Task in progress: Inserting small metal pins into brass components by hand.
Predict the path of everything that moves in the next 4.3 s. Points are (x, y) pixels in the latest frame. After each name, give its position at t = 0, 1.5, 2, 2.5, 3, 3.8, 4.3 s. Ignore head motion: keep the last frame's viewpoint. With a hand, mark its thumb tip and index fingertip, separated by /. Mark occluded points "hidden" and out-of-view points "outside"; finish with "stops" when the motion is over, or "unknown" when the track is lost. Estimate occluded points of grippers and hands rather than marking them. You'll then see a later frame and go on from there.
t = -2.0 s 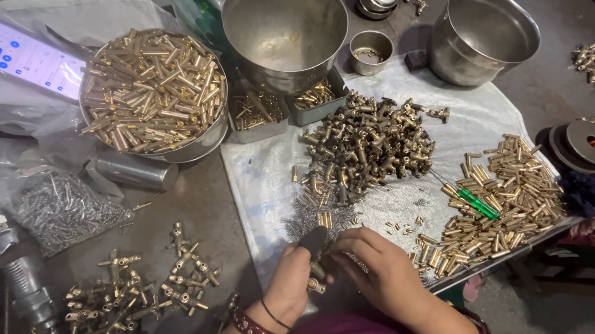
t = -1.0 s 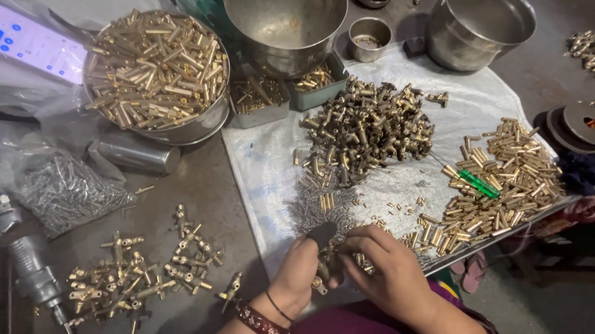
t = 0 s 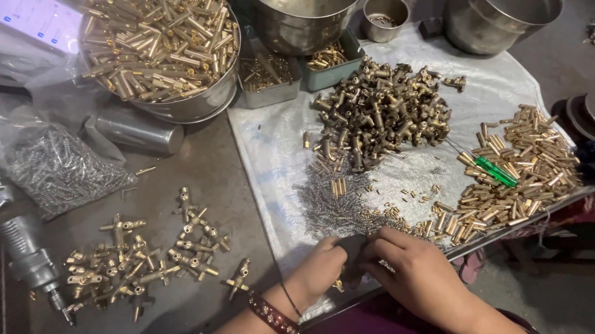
brass valve body: (342, 274) (370, 211) (367, 238) (369, 233) (372, 236) (344, 218) (366, 237)
left hand: (352, 251)/(365, 264) (364, 250)/(365, 214) (379, 254)/(383, 228) (369, 253)/(378, 223) (364, 254)/(369, 219) (344, 242)/(355, 212) (369, 257)/(382, 236)
right hand: (367, 273)/(371, 259) (390, 194)/(393, 181) (451, 201)/(450, 190) (436, 207)/(440, 196) (386, 242)/(385, 228) (393, 269)/(380, 255) (396, 231)/(389, 220)

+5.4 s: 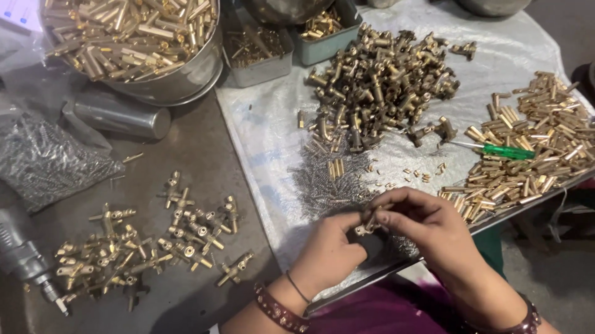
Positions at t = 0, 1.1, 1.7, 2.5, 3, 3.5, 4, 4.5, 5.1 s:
brass valve body: (366, 226) (348, 225) (354, 240) (345, 224) (351, 211) (355, 216) (356, 225) (352, 217) (359, 223)
brass valve body: (419, 135) (419, 135) (419, 135) (419, 135) (416, 131) (414, 150) hidden hidden hidden
left hand: (364, 247)/(376, 224) (341, 206)/(353, 225) (343, 219)/(357, 227) (346, 218)/(360, 196) (357, 227)/(370, 204) (359, 235)/(370, 214) (357, 239)/(366, 217) (367, 233)/(376, 216) (357, 241)/(366, 216)
right hand: (385, 216)/(376, 206) (393, 188)/(396, 176) (366, 240)/(364, 225) (422, 144)/(423, 120) (425, 128)/(427, 122) (413, 164)/(416, 153) (368, 225)/(368, 217) (454, 187)/(454, 171) (389, 224)/(382, 216)

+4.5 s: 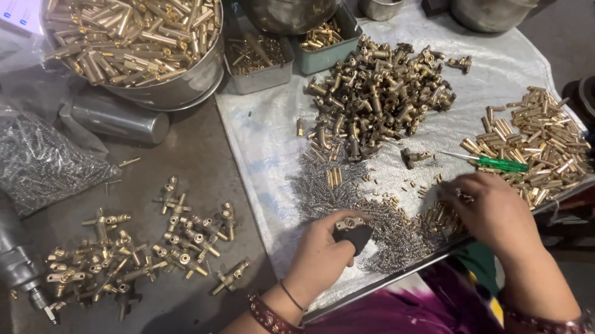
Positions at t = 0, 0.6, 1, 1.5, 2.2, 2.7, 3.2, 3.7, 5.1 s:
brass valve body: (350, 224) (356, 229) (365, 239) (355, 239) (347, 241) (340, 248) stops
left hand: (364, 239)/(373, 222) (354, 247)/(363, 223) (362, 258)/(373, 246) (357, 229)/(366, 239) (347, 211)/(359, 232) (335, 215)/(349, 227) (339, 223)/(350, 231) (340, 219)/(354, 229) (343, 228)/(351, 237)
right hand: (450, 194)/(449, 179) (386, 231)/(379, 222) (380, 228)/(371, 229) (398, 179)/(395, 167) (374, 174)/(375, 164) (360, 239)/(356, 226) (357, 241)/(358, 230) (362, 241)/(361, 226) (358, 251)/(361, 240)

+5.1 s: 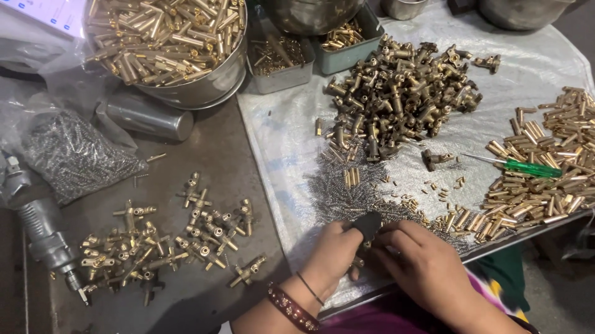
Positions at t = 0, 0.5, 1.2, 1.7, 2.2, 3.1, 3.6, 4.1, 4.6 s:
brass valve body: (361, 252) (370, 247) (375, 244) (369, 247) (363, 236) (346, 207) (361, 224) (370, 224) (358, 214)
left hand: (362, 230)/(370, 240) (375, 217)/(382, 246) (379, 222)/(388, 245) (378, 217)/(384, 245) (361, 205)/(378, 234) (352, 178)/(368, 202) (362, 201)/(371, 218) (372, 187)/(388, 210) (362, 182)/(373, 207)
right hand: (377, 254)/(381, 243) (532, 215)/(530, 201) (530, 215)/(529, 203) unknown

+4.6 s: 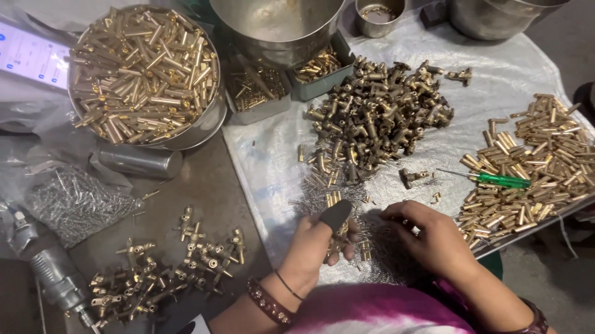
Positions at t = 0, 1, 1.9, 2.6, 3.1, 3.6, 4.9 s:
brass valve body: (338, 238) (332, 236) (334, 237) (336, 241) (337, 240) (356, 266) (337, 241)
left hand: (340, 208)/(353, 230) (330, 205)/(346, 229) (334, 214)/(346, 234) (331, 213)/(348, 231) (337, 217)/(349, 233) (362, 225)/(395, 230) (332, 211)/(347, 225)
right hand: (392, 229)/(385, 215) (386, 216)/(374, 200) (412, 204)/(413, 192) (373, 232)/(367, 217) (364, 224)/(361, 210) (367, 245)/(357, 239) (358, 237)/(356, 225)

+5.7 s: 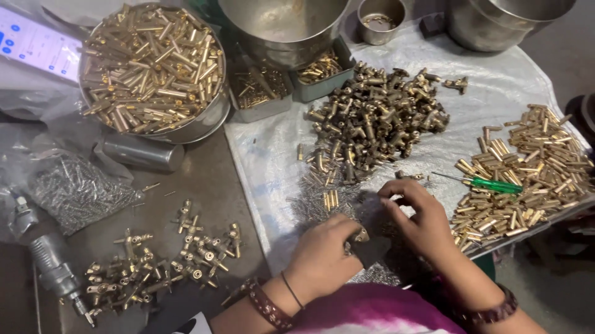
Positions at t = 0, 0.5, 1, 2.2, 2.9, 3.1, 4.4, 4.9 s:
brass valve body: (357, 238) (326, 231) (328, 236) (330, 249) (338, 218) (329, 226) (337, 229) (340, 221)
left hand: (357, 240)/(357, 234) (324, 208)/(339, 222) (330, 210)/(341, 230) (318, 236)/(329, 237) (347, 233)/(355, 218) (329, 243)/(339, 225) (333, 246)/(340, 223) (350, 233)/(358, 214)
right hand: (383, 208)/(383, 195) (366, 204)/(367, 194) (366, 200)/(366, 191) (354, 238)/(355, 229) (374, 210)/(372, 196) (371, 218)/(371, 207) (359, 244)/(348, 229) (456, 170)/(455, 158)

